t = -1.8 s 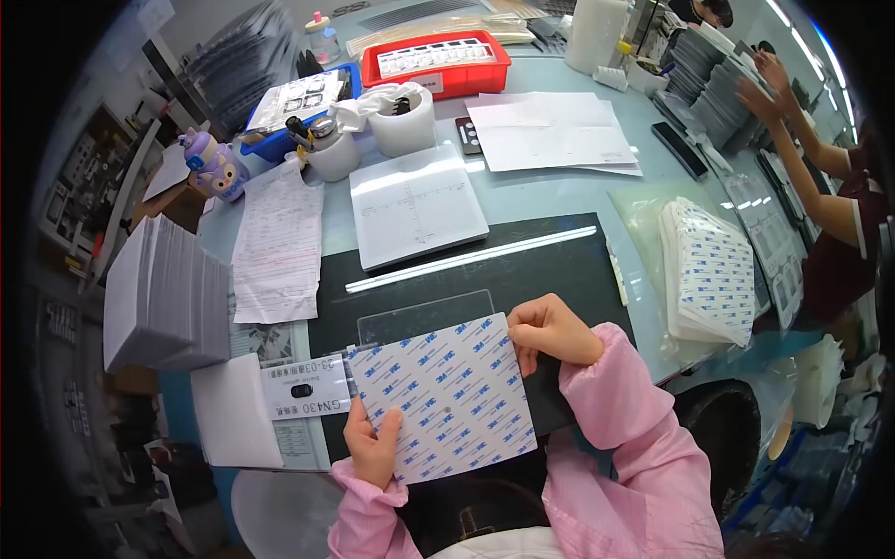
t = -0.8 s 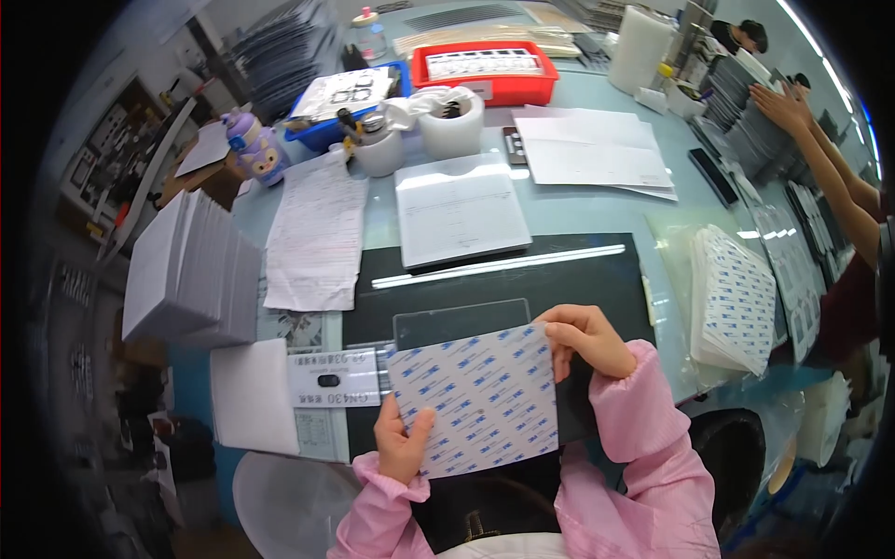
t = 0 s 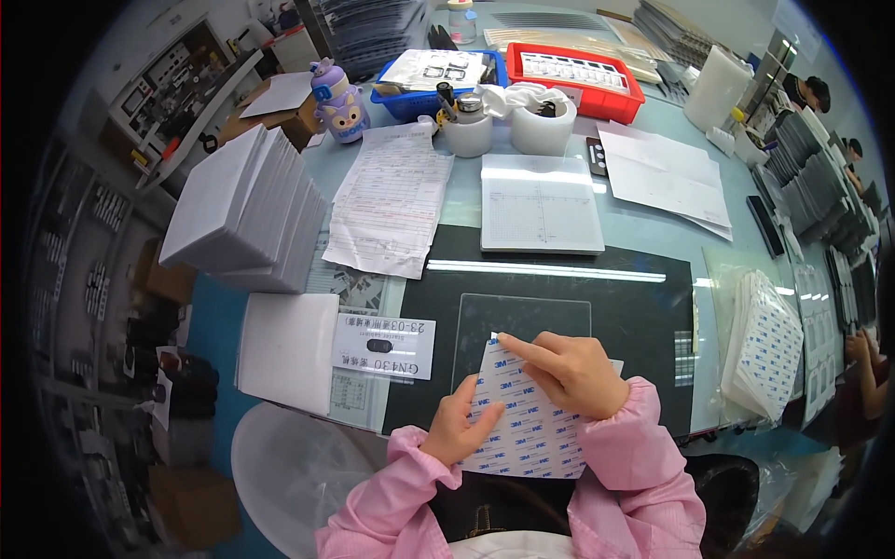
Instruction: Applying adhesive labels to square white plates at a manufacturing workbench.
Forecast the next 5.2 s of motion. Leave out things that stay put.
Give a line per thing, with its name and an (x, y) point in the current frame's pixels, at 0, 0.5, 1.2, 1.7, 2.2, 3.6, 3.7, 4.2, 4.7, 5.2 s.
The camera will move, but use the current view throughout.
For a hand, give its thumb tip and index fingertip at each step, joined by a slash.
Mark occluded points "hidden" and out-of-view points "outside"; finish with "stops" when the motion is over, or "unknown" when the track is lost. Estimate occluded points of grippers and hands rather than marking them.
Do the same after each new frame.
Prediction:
square white plate with 3M backing: (534, 411) (527, 396) (577, 344) (569, 343) (563, 346) (534, 206) stops
left hand: (500, 408)/(497, 384) (481, 395)/(476, 370) (484, 394)/(501, 376) (484, 394)/(491, 373) (472, 390)/(480, 362) (522, 402)/(534, 386) (524, 399)/(536, 385) (501, 251)/(478, 225) (499, 252)/(482, 228) (234, 226)/(210, 209)
right hand: (533, 367)/(506, 337) (602, 338)/(592, 320) (644, 299)/(646, 270) (636, 299)/(635, 275) (624, 302)/(622, 281) (519, 276)/(530, 216) (536, 275)/(558, 212) (595, 251)/(601, 230) (593, 251)/(599, 232) (619, 266)/(619, 253)

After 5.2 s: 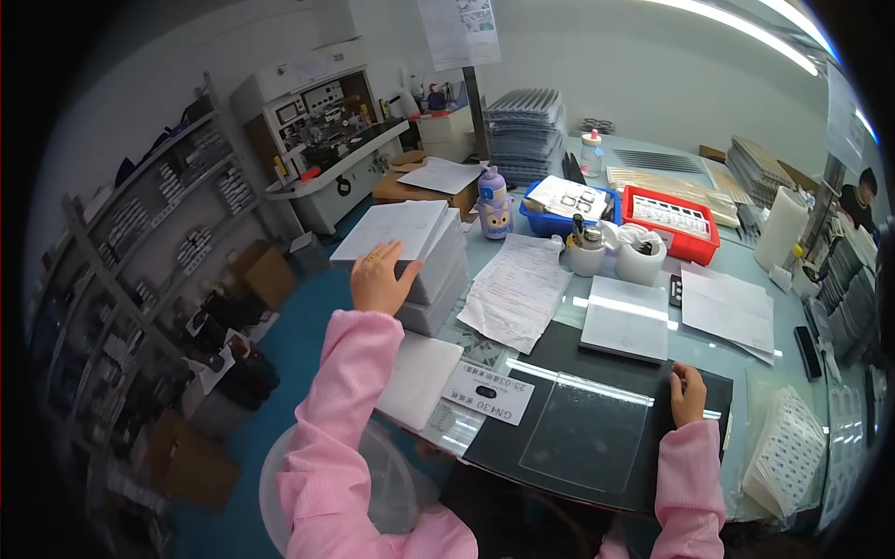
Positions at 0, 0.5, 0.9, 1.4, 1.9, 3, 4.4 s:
square white plate with printed grid: (393, 231) (397, 227) (400, 224) (395, 219) (489, 281) (605, 438) (611, 438)
left hand: (409, 263)/(392, 243) (407, 251)/(402, 254) (405, 256)/(396, 251) (397, 248)/(391, 249) (489, 326)/(515, 318) (539, 456)/(545, 431) (542, 463)/(552, 439)
right hand: (676, 376)/(678, 366) (670, 389)/(672, 378) (667, 389)/(670, 379) (662, 391)/(664, 381) (667, 390)/(664, 383) (664, 392)/(650, 398) (686, 387)/(667, 400)

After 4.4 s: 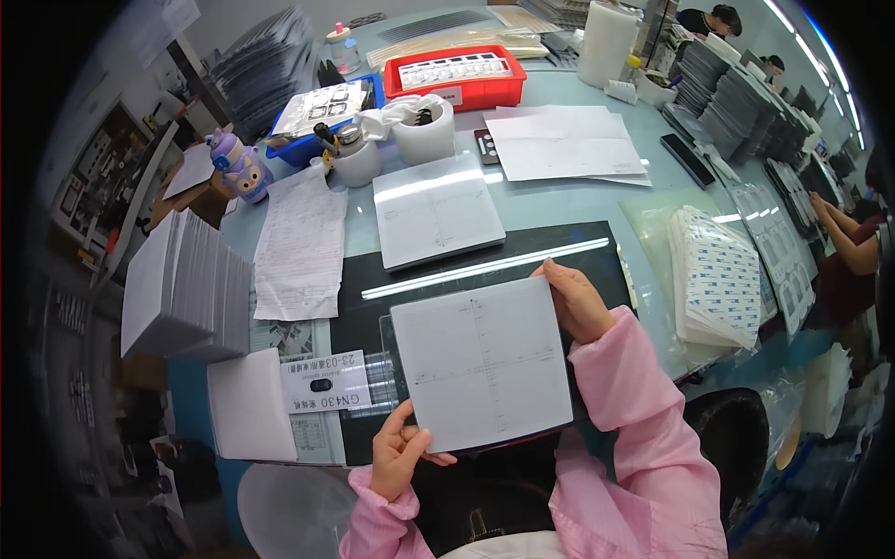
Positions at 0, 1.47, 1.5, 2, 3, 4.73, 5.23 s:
square white plate with printed grid: (484, 366) (505, 333) (506, 333) (517, 336) (504, 383) (727, 204) (609, 341)
left hand: (424, 434)/(421, 397) (443, 423)/(447, 425) (443, 422)/(448, 425) (482, 420)/(486, 413) (515, 407)/(509, 413) (228, 548)/(223, 542) (312, 517)/(303, 508)
right hand: (547, 261)/(531, 287) (555, 245)/(547, 262) (555, 245)/(548, 262) (546, 253)/(528, 273) (526, 367)/(517, 372) (710, 149)/(699, 166) (585, 214)/(586, 267)

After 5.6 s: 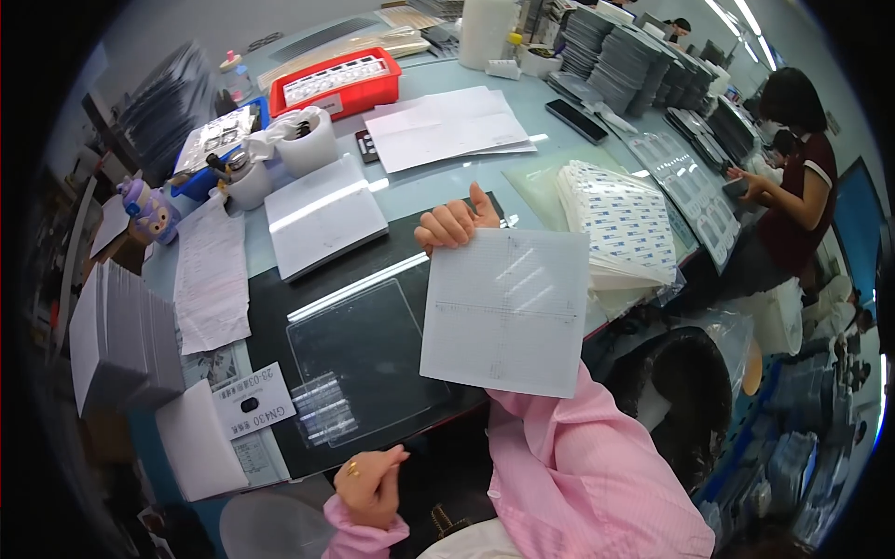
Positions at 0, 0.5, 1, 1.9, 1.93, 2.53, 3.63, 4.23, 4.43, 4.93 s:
square white plate with printed grid: (503, 310) (508, 310) (490, 337) (382, 364) (384, 366) (367, 366) stops
3M adhesive sheet: (624, 222) (624, 222) (624, 222) (624, 222) (624, 222) (624, 222) (609, 220) (572, 249) (487, 345) (439, 402)
left hand: (390, 461)/(396, 450) (452, 446)/(461, 433) (438, 455)/(427, 394) (316, 449)/(292, 422) (325, 451)/(302, 425) (430, 451)/(408, 415) (457, 420)/(434, 374) (424, 411)/(408, 377) (336, 386)/(373, 375) (327, 423)/(358, 424)
right hand: (473, 182)/(476, 236) (481, 178)/(482, 232) (496, 181)/(486, 245) (375, 300)/(398, 294) (374, 301)/(398, 293) (361, 302)/(385, 292) (614, 195)/(638, 183) (629, 206)/(627, 204) (522, 280)/(520, 273) (431, 356)/(432, 349)

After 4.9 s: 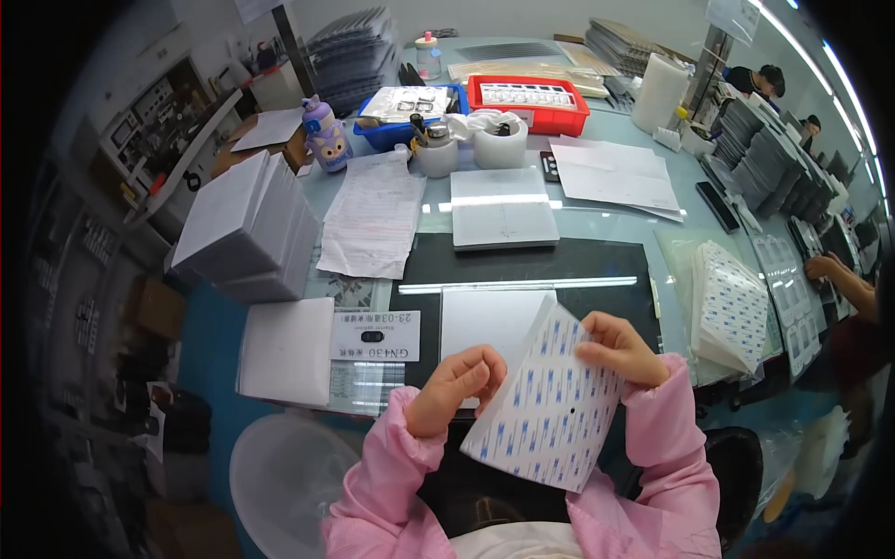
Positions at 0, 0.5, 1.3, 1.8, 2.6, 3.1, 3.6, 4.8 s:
3M adhesive sheet: (551, 398) (530, 431) (527, 440) (521, 445) (615, 363) (570, 337) (507, 326) (514, 345)
left hand: (488, 366)/(501, 381) (517, 384)/(517, 397) (532, 378)/(540, 388) (528, 371)/(554, 379) (238, 323)/(239, 323) (250, 301)/(237, 289) (476, 389)/(461, 352) (440, 420)/(443, 412)
right hand: (578, 351)/(578, 347) (556, 392)/(556, 378) (551, 395)/(549, 384) (554, 389)/(540, 373) (702, 295)/(696, 287) (657, 306)/(667, 280) (565, 299)/(575, 258) (560, 328)/(573, 290)

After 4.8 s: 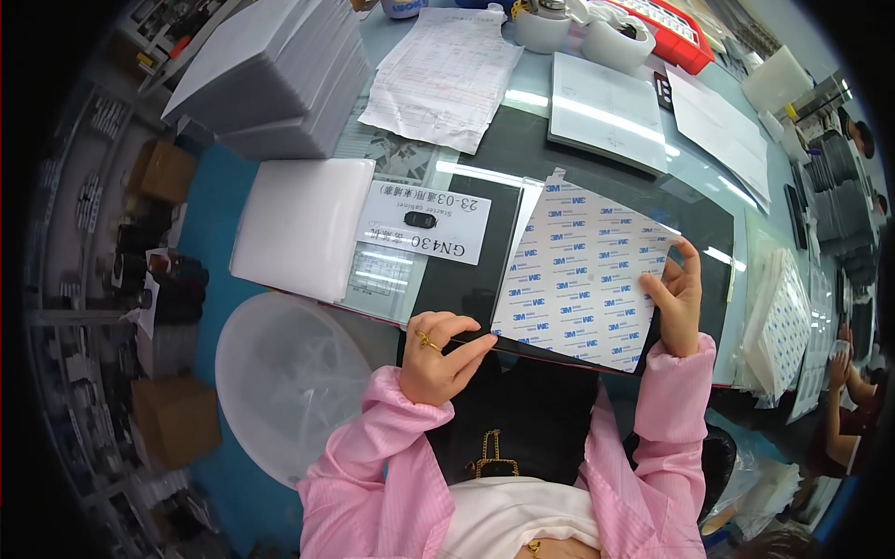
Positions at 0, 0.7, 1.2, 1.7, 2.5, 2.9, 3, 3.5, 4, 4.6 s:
left hand: (480, 346)/(490, 339) (479, 348)/(489, 340) (478, 346)/(488, 337) (480, 348)/(493, 338) (482, 346)/(495, 337) (482, 348)/(495, 337) (483, 348)/(495, 337) (514, 358)/(529, 346) (543, 365)/(559, 354) (561, 370)/(579, 361)

